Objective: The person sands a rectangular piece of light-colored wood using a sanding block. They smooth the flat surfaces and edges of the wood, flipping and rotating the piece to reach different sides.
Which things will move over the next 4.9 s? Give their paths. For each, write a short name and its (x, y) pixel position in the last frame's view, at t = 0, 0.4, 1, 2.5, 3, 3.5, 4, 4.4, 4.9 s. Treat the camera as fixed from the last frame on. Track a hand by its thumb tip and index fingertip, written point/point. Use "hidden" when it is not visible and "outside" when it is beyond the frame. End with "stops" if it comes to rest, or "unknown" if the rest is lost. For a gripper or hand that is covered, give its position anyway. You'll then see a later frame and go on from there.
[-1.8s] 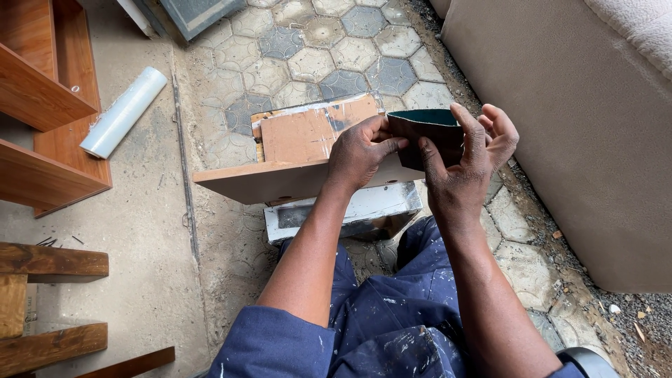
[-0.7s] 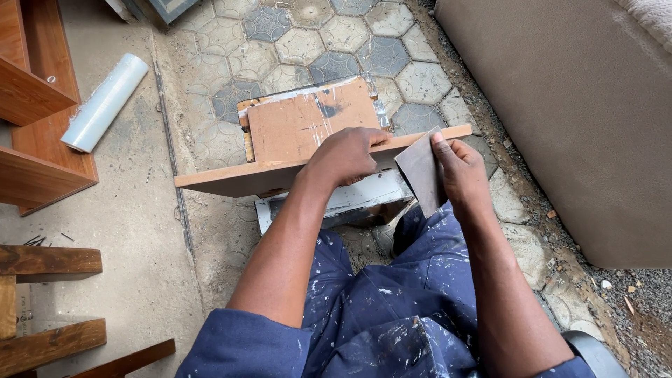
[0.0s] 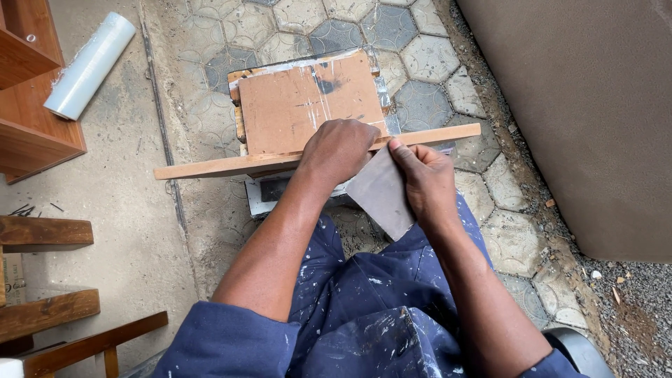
folded gray sandpaper: (384, 191) (424, 178) (418, 187) (427, 180) (382, 185) (433, 170) (433, 173) (420, 175) (434, 165)
left hand: (365, 144)/(364, 148) (363, 153)/(376, 146) (362, 155)/(377, 150) (364, 154)/(371, 153) (365, 143)/(363, 146) (374, 148)/(368, 144) (377, 149)/(368, 147) stops
right hand: (394, 143)/(401, 165) (437, 135)/(442, 158) (435, 144)/(440, 165) (448, 138)/(452, 160) (397, 143)/(402, 164) (463, 129)/(464, 152) (453, 130)/(457, 152) (448, 134)/(451, 159) (470, 127)/(472, 151)

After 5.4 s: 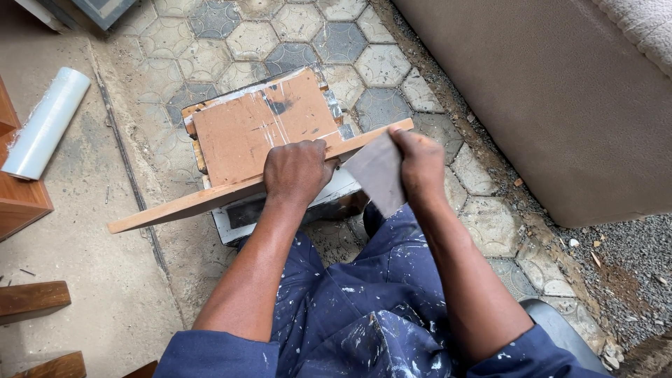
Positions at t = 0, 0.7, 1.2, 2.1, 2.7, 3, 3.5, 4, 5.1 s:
folded gray sandpaper: (377, 172) (391, 164) (388, 166) (373, 178) (375, 176) (370, 179) (341, 189) (371, 170) (364, 173)
left hand: (331, 158)/(319, 155) (329, 160)/(321, 153) (331, 160)/(318, 155) (332, 156)/(318, 156) (334, 157)/(318, 160) (336, 155)/(318, 154) (316, 147)/(312, 152) (333, 156)/(315, 159) (332, 158)/(315, 159)
right hand: (390, 132)/(396, 153) (418, 125)/(422, 145) (406, 125)/(412, 146) (373, 136)/(384, 155) (379, 135)/(389, 155) (363, 136)/(375, 156) (346, 141)/(357, 163) (389, 128)/(395, 151) (382, 132)/(387, 155)

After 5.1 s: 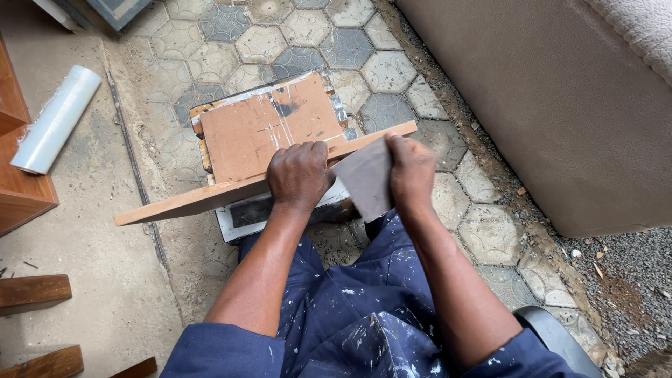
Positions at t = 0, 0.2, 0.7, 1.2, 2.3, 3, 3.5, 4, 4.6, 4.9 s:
rectangular wooden board: (269, 181) (270, 179) (268, 182) (269, 183) (271, 183) (268, 180) (266, 176) (265, 170) (263, 165) (266, 171)
folded gray sandpaper: (368, 176) (388, 165) (347, 183) (330, 187) (385, 157) (349, 184) (362, 165) (363, 150) (350, 151) (364, 147)
left hand: (336, 161)/(320, 161) (336, 162)/(320, 161) (325, 161)/(318, 163) (324, 157)/(320, 159) (326, 160)/(318, 163) (323, 155)/(315, 159) (327, 151)/(309, 149) (311, 157)/(291, 157) (311, 146)/(288, 152) (313, 155)/(293, 159)
right hand: (387, 136)/(391, 159) (418, 127)/(420, 150) (369, 150)/(373, 168) (355, 150)/(355, 166) (388, 132)/(389, 147) (367, 144)/(372, 157) (390, 128)/(389, 148) (394, 117)/(387, 140) (381, 117)/(375, 142) (394, 114)/(390, 138)

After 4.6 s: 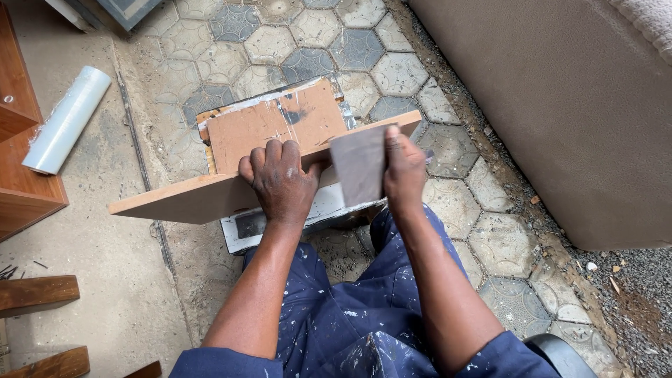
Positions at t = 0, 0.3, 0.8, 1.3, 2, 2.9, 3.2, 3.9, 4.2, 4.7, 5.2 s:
rectangular wooden board: (269, 178) (272, 184) (274, 187) (276, 189) (279, 192) (277, 193) (278, 193) (274, 189) (276, 194) stops
folded gray sandpaper: (360, 165) (374, 162) (361, 176) (319, 204) (340, 198) (363, 182) (380, 174) (380, 163) (370, 184) (365, 200) (372, 196)
left hand: (319, 159)/(295, 166) (321, 168)/(300, 173) (321, 159)/(299, 176) (311, 175)/(301, 183) (318, 174)/(304, 182) (316, 178)/(304, 187) (319, 173)/(306, 183) (319, 176)/(302, 180) (332, 170)/(325, 171) (337, 174)/(325, 175) (337, 176)/(326, 181)
right hand: (393, 130)/(386, 155) (407, 128)/(402, 152) (389, 142)/(386, 154) (346, 162)/(348, 173) (364, 160)/(365, 174) (389, 152)/(387, 166) (406, 147)/(402, 161) (406, 137)/(400, 152) (389, 148)/(388, 163) (391, 162)/(394, 176) (395, 158)/(397, 170)

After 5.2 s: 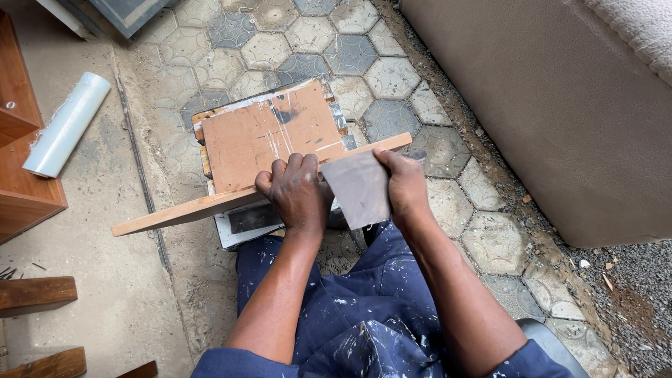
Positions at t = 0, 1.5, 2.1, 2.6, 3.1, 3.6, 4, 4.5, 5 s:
folded gray sandpaper: (358, 189) (372, 182) (376, 178) (382, 179) (376, 181) (340, 192) (330, 198) (380, 173) (358, 181)
right hand: (380, 152)/(382, 164) (398, 145)/(400, 161) (401, 146)/(402, 163) (409, 146)/(411, 162) (402, 145)/(403, 162) (366, 153)/(369, 169) (356, 159)/(358, 176) (404, 139)/(406, 154) (377, 144)/(378, 158)

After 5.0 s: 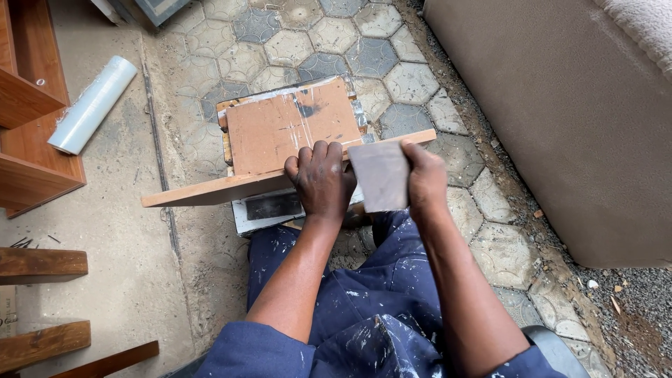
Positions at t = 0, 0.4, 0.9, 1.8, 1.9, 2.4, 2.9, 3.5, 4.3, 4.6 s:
folded gray sandpaper: (380, 176) (412, 165) (332, 195) (393, 162) (354, 178) (362, 218) (342, 219) (352, 209) (346, 232) (378, 215)
left hand: (344, 161)/(338, 163) (343, 173)/(317, 168) (335, 167)/(317, 171) (326, 162)/(318, 167) (317, 161)/(315, 161) (347, 167)/(315, 164) (342, 164)/(314, 161) (344, 167)/(314, 162) stops
right hand: (402, 141)/(402, 155) (438, 136)/(439, 154) (357, 156)/(358, 172) (421, 137)/(418, 153) (380, 141)/(378, 157) (364, 195)/(376, 201) (334, 193)/(341, 202) (353, 185)/(368, 196) (332, 213)/(357, 216) (368, 188)/(392, 198)

